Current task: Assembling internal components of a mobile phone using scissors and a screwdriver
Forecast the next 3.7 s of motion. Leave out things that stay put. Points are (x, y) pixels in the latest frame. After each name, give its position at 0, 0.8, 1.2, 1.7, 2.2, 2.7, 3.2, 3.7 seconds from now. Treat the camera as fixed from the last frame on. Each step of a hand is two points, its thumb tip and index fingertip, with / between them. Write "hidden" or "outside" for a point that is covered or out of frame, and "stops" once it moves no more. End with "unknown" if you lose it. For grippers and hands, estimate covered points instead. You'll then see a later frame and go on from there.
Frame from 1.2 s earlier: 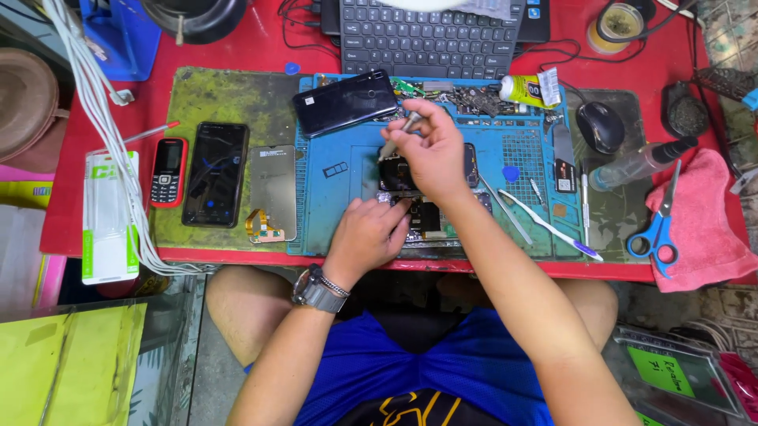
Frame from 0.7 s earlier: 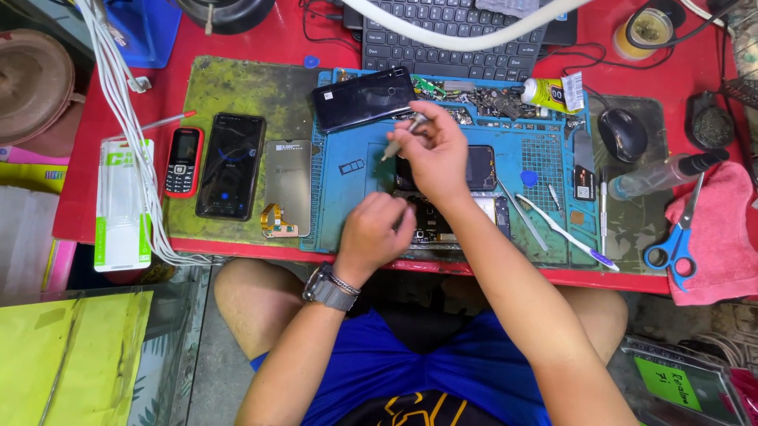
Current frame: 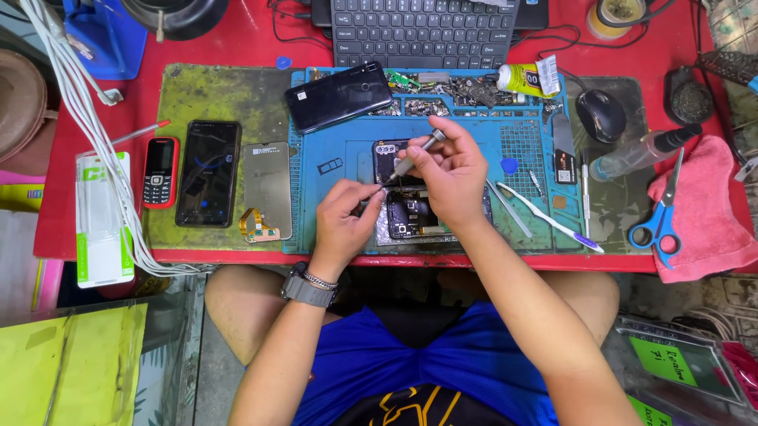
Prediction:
small silver screwdriver: (413, 156) (411, 162) (408, 165) (411, 165) (410, 165) (442, 153) (452, 165) (442, 167)
left hand: (384, 192)/(383, 185) (382, 193)/(382, 188) (383, 194)/(383, 188) (382, 193)/(384, 187) (380, 194)/(382, 188) (399, 205)/(391, 178) (415, 222)/(411, 196) (413, 220)/(409, 192)
right hand: (413, 148)/(432, 118) (406, 163)/(427, 127) (401, 169)/(419, 133) (405, 165)/(426, 130) (403, 167)/(426, 133) (435, 153)/(463, 122) (443, 163)/(470, 131) (435, 167)/(454, 135)

